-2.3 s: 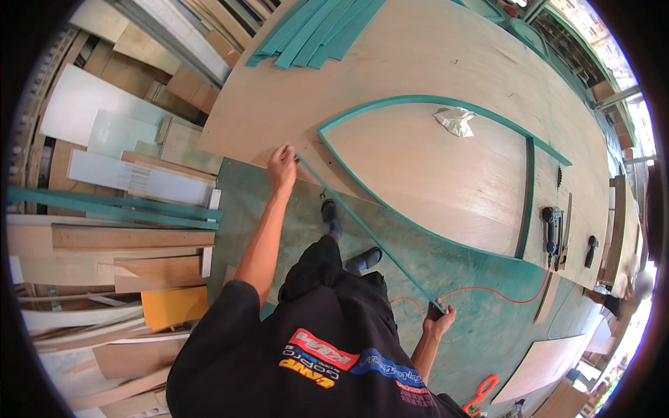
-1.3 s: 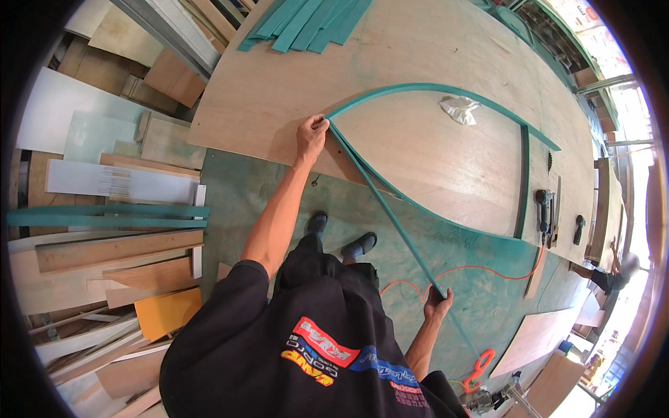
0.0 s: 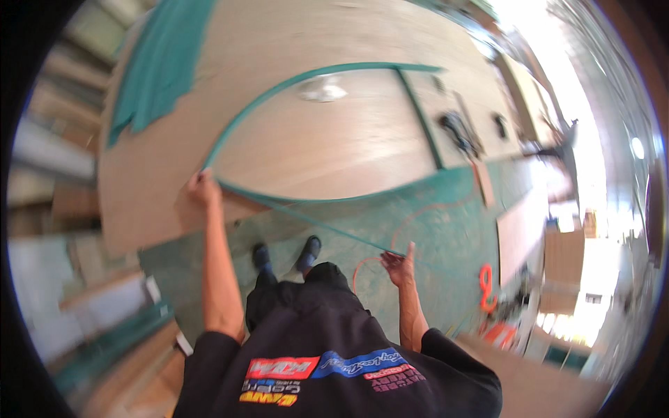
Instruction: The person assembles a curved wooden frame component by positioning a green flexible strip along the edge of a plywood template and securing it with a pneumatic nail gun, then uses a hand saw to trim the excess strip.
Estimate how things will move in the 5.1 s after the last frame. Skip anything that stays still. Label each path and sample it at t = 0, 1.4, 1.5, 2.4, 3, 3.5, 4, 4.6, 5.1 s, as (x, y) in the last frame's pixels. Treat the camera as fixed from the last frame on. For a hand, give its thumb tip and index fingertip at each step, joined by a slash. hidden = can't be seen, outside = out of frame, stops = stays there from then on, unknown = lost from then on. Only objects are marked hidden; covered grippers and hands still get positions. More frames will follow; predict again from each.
long green flexible strip: (319, 225) (338, 250) (339, 238) (317, 244) (303, 216) (308, 216) (310, 227) stops
blue pneumatic nail gun: (458, 133) (491, 213) (509, 251) (379, 190) (230, 223) (218, 218) (226, 218) stops
left hand: (206, 169)/(205, 172) (167, 182)/(166, 182) (184, 172)/(185, 178) (214, 161)/(226, 167) (216, 164)/(219, 178) (215, 158)/(215, 168) (219, 163)/(222, 169) stops
right hand: (413, 243)/(389, 251) (491, 224)/(496, 210) (507, 254)/(510, 243) (386, 214)/(397, 200) (252, 245)/(243, 215) (224, 233)/(219, 205) (229, 225)/(226, 207) stops

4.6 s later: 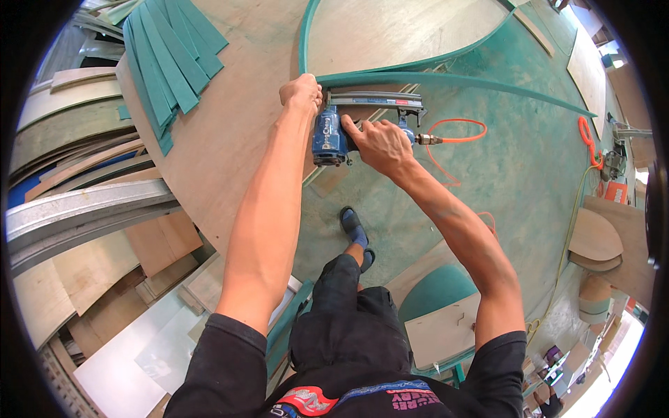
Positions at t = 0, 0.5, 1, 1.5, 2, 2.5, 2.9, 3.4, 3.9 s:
long green flexible strip: (465, 82) (465, 79) (465, 79) (459, 78) (464, 79) (446, 80) (440, 78) stops
blue pneumatic nail gun: (359, 127) (356, 126) (357, 125) (354, 127) (357, 134) (349, 142) (350, 120) (350, 119) (345, 118)
left hand: (311, 80)/(314, 81) (309, 80)/(313, 81) (309, 80)/(314, 81) (308, 79)/(312, 81) (310, 77)/(314, 79) (313, 67)/(306, 80) (295, 67)/(295, 79) (298, 89)/(290, 102) (323, 134)/(308, 134)
right hand: (363, 135)/(347, 115) (364, 136)/(348, 115) (360, 135)/(353, 117) (359, 136)/(352, 117) (360, 148)/(353, 129) (362, 151)/(339, 132) (361, 131)/(338, 113) (364, 131)/(338, 111) (353, 132)/(334, 112)

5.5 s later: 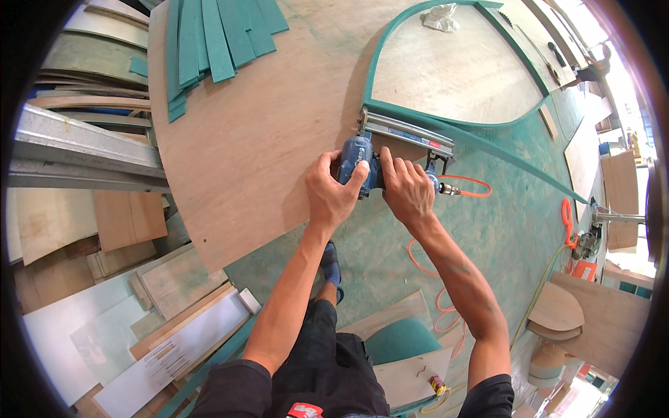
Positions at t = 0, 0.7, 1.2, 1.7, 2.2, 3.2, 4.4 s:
long green flexible strip: (484, 144) (484, 144) (484, 144) (484, 144) (484, 144) (484, 144) (514, 156)
blue pneumatic nail gun: (387, 156) (386, 155) (386, 156) (385, 157) (385, 157) (403, 216) (469, 288)
left hand: (364, 163)/(345, 158) (363, 162)/(344, 156) (364, 164)/(345, 160) (362, 162)/(344, 159) (361, 160)/(344, 160) (354, 175)/(346, 169) (445, 147)/(461, 117)
right hand: (389, 169)/(386, 149) (390, 169)/(388, 148) (389, 173)/(385, 149) (389, 173)/(384, 149) (389, 172)/(384, 150) (407, 237)/(411, 207) (461, 297)/(464, 298)

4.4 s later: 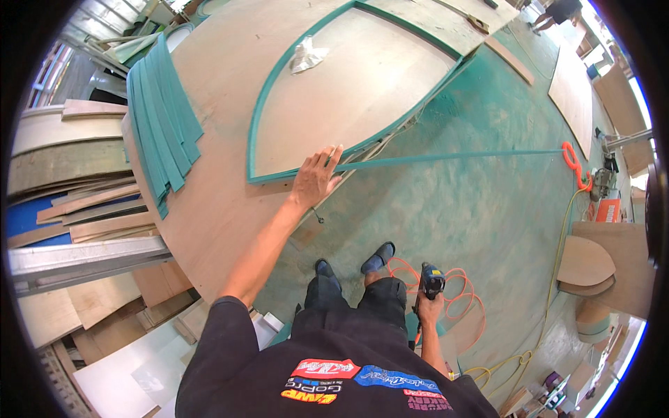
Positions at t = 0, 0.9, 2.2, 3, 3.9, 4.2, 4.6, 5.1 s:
long green flexible strip: (402, 160) (380, 148) (362, 155) (378, 150) (378, 149) (383, 150) (370, 150) (375, 145)
blue pneumatic nail gun: (431, 282) (402, 237) (358, 189) (348, 193) (343, 194) (345, 192) (342, 192) (337, 191)
left hand: (338, 177)/(338, 149) (340, 163)/(332, 153) (346, 152)/(344, 138) (352, 145)/(350, 127) (354, 148)/(355, 128) (355, 147)/(357, 128) (349, 153)/(355, 133) (352, 147)/(355, 128)
right hand: (422, 292)/(427, 292) (390, 244)/(393, 241) (369, 191)/(358, 183) (357, 199)/(341, 187) (351, 200)/(334, 185) stops

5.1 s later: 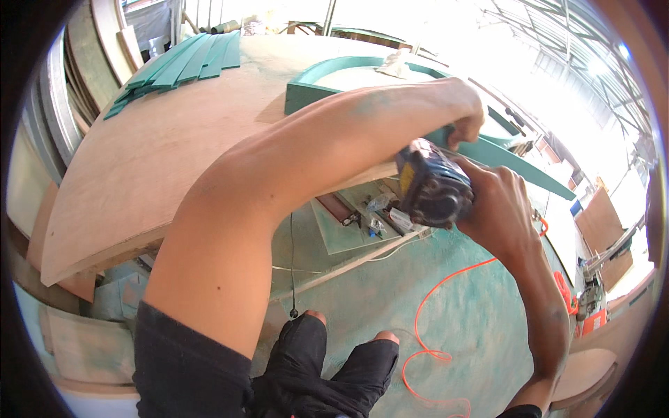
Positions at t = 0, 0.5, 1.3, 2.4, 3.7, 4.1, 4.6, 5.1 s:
long green flexible strip: (483, 149) (473, 146) (485, 152) (472, 146) (473, 145) (473, 144) (470, 143) (488, 144)
blue pneumatic nail gun: (436, 183) (498, 292) (476, 295) (488, 242) (490, 215) (491, 213) (485, 210) (513, 244)
left hand: (448, 149)/(450, 134) (450, 145)/(444, 123) (469, 162)/(481, 127) (462, 147)/(486, 131) (465, 149)/(488, 131) (462, 145)/(488, 131) (467, 145)/(489, 131) (460, 142)/(485, 133)
right hand: (457, 204)/(447, 168) (486, 302)/(496, 292) (464, 296)/(461, 299) (484, 240)/(481, 232) (500, 204)/(499, 194) (502, 202)/(499, 191) (499, 200)/(493, 195) (513, 242)/(509, 236)

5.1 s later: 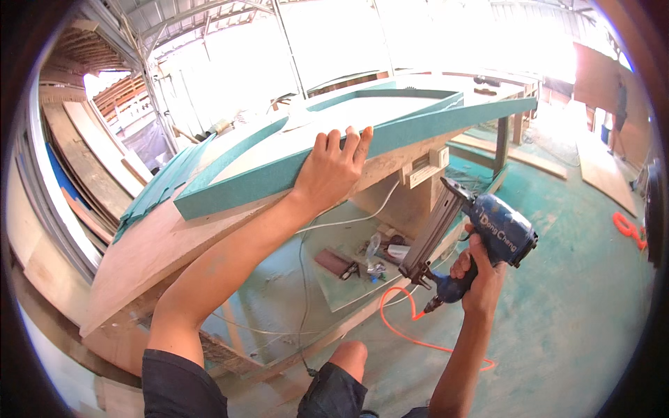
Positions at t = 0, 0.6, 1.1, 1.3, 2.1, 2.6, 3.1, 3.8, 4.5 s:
long green flexible strip: (382, 137) (388, 133) (362, 146) (376, 141) (391, 135) (379, 134) (359, 151) (364, 152) (350, 149)
blue pneumatic nail gun: (476, 238) (480, 261) (474, 256) (484, 255) (453, 205) (443, 198) (448, 220) (440, 205) (407, 189)
left hand: (348, 156)/(366, 128) (360, 147)/(375, 123) (367, 149)/(379, 124) (369, 151)/(380, 126) (376, 146)/(377, 129) (365, 138)/(354, 123) (368, 133)/(366, 130) (369, 138)/(348, 133) (358, 136)/(361, 134)
right hand: (472, 237)/(468, 229) (474, 263)/(472, 252) (470, 256)/(468, 245) (477, 253)/(476, 242) (448, 206)/(448, 200) (433, 203)/(432, 200) (447, 220)/(438, 218) (431, 213)/(427, 208) (395, 194)/(396, 194)

